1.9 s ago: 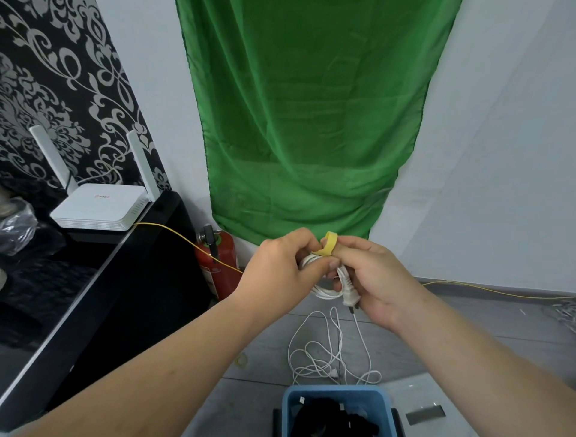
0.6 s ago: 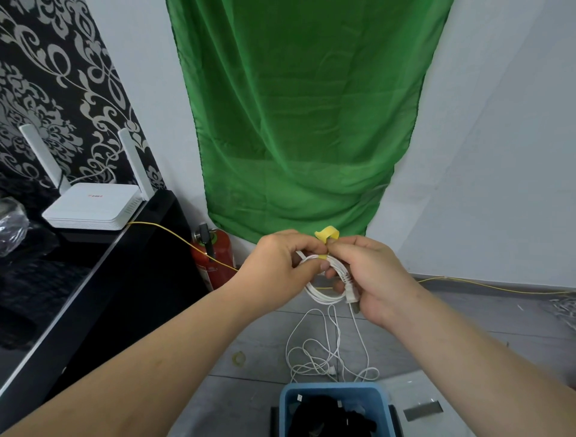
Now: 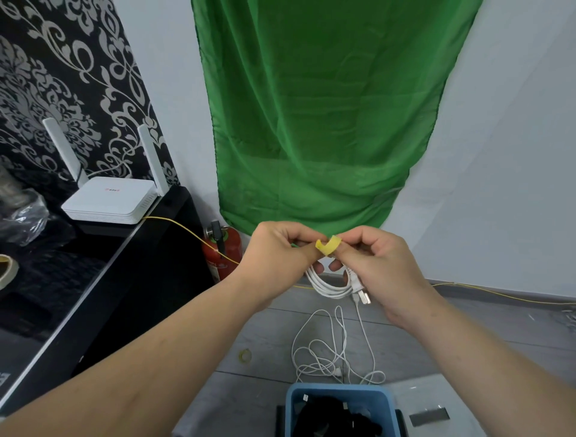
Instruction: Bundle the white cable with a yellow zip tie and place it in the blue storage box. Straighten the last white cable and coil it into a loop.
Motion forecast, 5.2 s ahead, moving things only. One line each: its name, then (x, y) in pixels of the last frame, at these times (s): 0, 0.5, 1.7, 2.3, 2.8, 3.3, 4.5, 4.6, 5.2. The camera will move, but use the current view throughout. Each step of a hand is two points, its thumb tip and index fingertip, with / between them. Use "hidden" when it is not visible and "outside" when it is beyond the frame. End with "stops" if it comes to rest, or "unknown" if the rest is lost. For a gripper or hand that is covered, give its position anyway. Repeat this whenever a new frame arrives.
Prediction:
coiled white cable: (331, 285) (327, 286) (335, 300) (336, 287) (329, 288) (330, 297) (341, 428) (334, 423) (330, 409)
yellow cable tie: (328, 246) (321, 261) (335, 267) (332, 247) (330, 259) (328, 267) (336, 404) (323, 405) (320, 404)
left hand: (325, 247)/(326, 245) (324, 248)/(319, 245) (325, 265)/(333, 261) (324, 261)/(329, 260) (316, 255)/(316, 256) (319, 264)/(320, 262) (334, 413)/(333, 412) (323, 414)/(322, 409) (294, 364)/(301, 357)
right hand: (328, 243)/(328, 244) (328, 261)/(326, 253) (326, 275)/(323, 256) (331, 258)/(329, 249) (334, 260)/(327, 252) (331, 281)/(331, 261) (366, 408)/(374, 404) (369, 402)/(373, 398) (332, 354)/(334, 360)

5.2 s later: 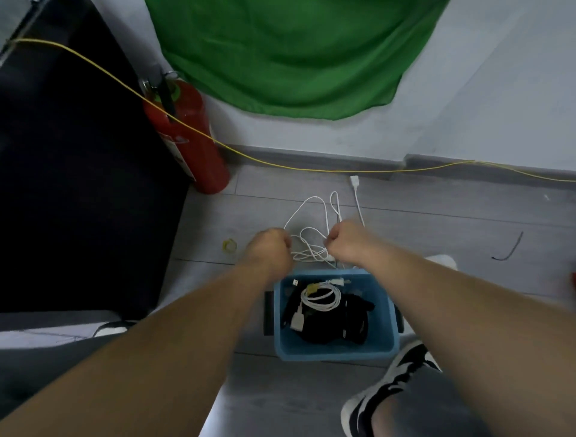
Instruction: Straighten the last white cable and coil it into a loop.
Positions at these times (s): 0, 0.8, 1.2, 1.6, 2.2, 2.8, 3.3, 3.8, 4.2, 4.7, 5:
long white power cable: (315, 234) (323, 211) (368, 90) outside outside outside (267, 13) (346, 108) (358, 95) (337, 106) (371, 144)
left hand: (283, 252)/(290, 245) (289, 224)/(296, 224) (313, 153)/(311, 132) (358, 36)/(360, 62) (285, 17)/(279, 42) (299, 37)/(300, 14) outside (296, 14)/outside (266, 4)/outside outside outside
right hand: (327, 241)/(329, 247) (330, 221)/(327, 222) (368, 86)/(372, 95) outside outside outside/(445, 10) (519, 42)/(496, 65) (363, 81)/(338, 40) (365, 63)/(365, 68) (464, 179)/(467, 187) (459, 153)/(468, 142)

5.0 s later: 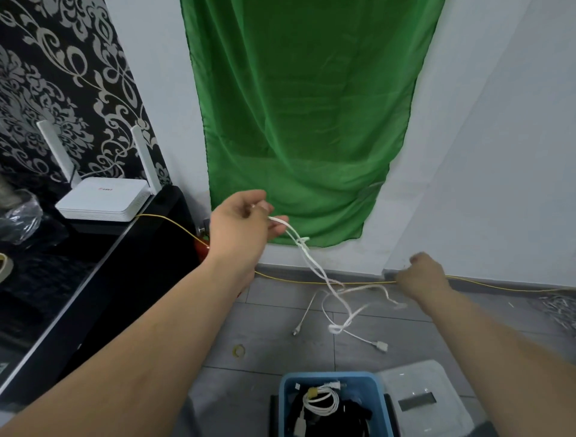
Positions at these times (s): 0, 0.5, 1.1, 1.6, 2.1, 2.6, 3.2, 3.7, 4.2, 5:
long white power cable: (328, 282) (315, 282) (345, 303) (321, 311) (338, 310) (306, 300) (337, 270) (320, 295) (321, 289) (306, 291)
left hand: (261, 206)/(264, 197) (293, 232)/(298, 224) (257, 226)/(268, 231) (311, 250)/(327, 248) (272, 255)/(271, 266) (286, 213)/(298, 227) (310, 221)/(317, 252) (326, 256)/(321, 271) (328, 209)/(327, 228) (269, 215)/(271, 218)
right hand: (399, 275)/(406, 268) (313, 233)/(304, 245) (413, 230)/(399, 236) (336, 252)/(322, 220) (421, 230)/(413, 218) (325, 290)/(319, 271) (354, 214)/(339, 217) (357, 193)/(344, 191) (331, 276)/(336, 284) (304, 249)/(294, 258)

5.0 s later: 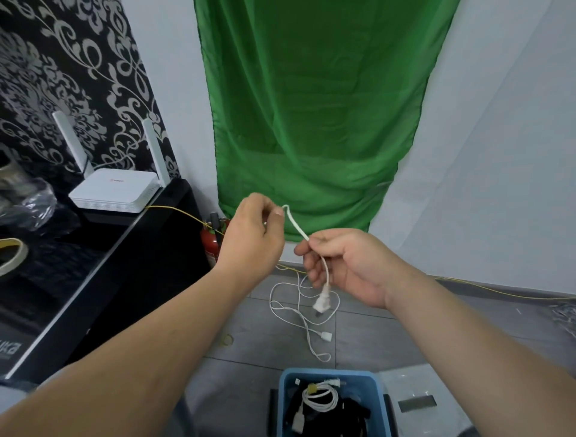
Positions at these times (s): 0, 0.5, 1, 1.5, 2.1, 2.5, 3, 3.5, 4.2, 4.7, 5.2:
long white power cable: (308, 288) (307, 288) (343, 300) (309, 284) (335, 280) (302, 285) (321, 259) (306, 245) (312, 261) (306, 261) (333, 266)
left hand: (274, 212)/(276, 215) (309, 226)/(310, 230) (338, 329)/(323, 336) (320, 223)/(312, 228) (332, 315)/(329, 318) (319, 236)/(310, 239) (316, 287)/(322, 288) (315, 240)/(301, 243) (312, 221)/(314, 242) (289, 199)/(297, 217) (308, 310)/(311, 318)
right hand: (308, 246)/(297, 255) (313, 210)/(304, 227) (391, 192)/(378, 186) (340, 238)/(328, 255) (367, 188)/(355, 187) (331, 231)/(326, 255) (357, 183)/(338, 191) (322, 230)/(319, 252) (333, 206)/(337, 227) (311, 214)/(313, 243) (376, 179)/(358, 187)

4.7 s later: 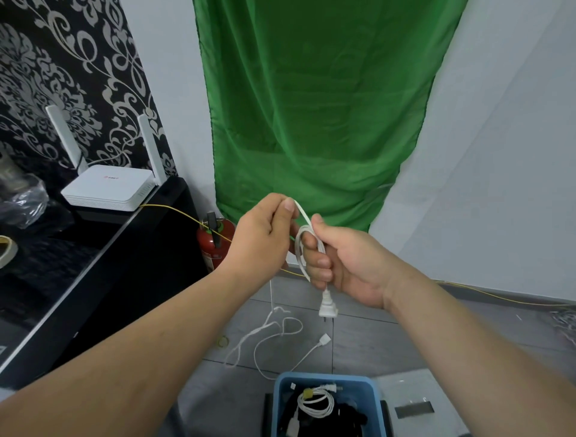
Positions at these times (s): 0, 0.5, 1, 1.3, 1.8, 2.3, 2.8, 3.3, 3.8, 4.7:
long white power cable: (304, 266) (332, 270) (325, 249) (313, 263) (344, 252) (312, 248) (347, 240) (345, 242) (354, 246) (311, 268)
left hand: (288, 201)/(295, 220) (305, 315)/(308, 324) (316, 232)/(304, 241) (303, 225)/(305, 245) (317, 283)/(324, 292) (297, 235)/(308, 238) (259, 257)/(260, 263) (321, 244)/(319, 252) (330, 298)/(336, 292) (293, 236)/(301, 238)
right hand: (310, 216)/(312, 247) (378, 182)/(359, 189) (331, 230)/(329, 261) (321, 207)/(326, 233) (388, 196)/(373, 198) (328, 236)/(326, 262) (366, 208)/(383, 226) (373, 206)/(384, 221) (392, 194)/(381, 198) (312, 224)/(329, 246)

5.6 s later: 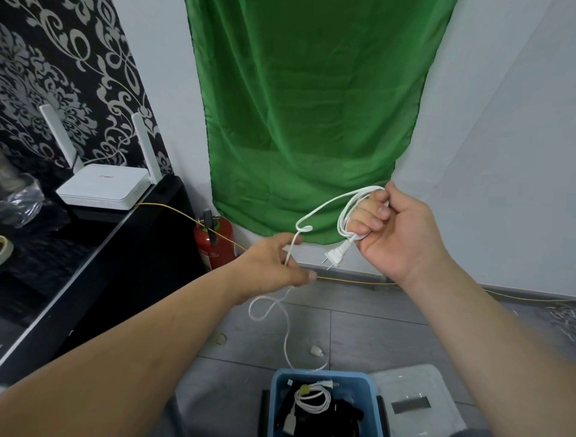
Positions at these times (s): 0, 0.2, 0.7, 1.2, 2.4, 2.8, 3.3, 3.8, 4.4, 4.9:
long white power cable: (340, 230) (338, 232) (357, 230) (352, 238) (309, 232) (331, 247) (315, 244) (350, 239) (307, 254) (353, 240)
left hand: (316, 277)/(307, 247) (319, 226)/(310, 240) (314, 236)/(306, 261) (296, 263)/(302, 272) (296, 257)/(304, 264) (311, 256)/(307, 264) (294, 243)/(293, 256) (320, 294)/(311, 302) (291, 228)/(292, 242) (311, 285)/(310, 293)
right hand: (381, 186)/(383, 199) (368, 192)/(373, 206) (394, 202)/(403, 208) (393, 203)/(392, 207) (338, 187)/(336, 201) (331, 217)/(332, 236) (326, 203)/(318, 228) (369, 192)/(352, 205) (310, 212)/(307, 242) (366, 195)/(353, 207)

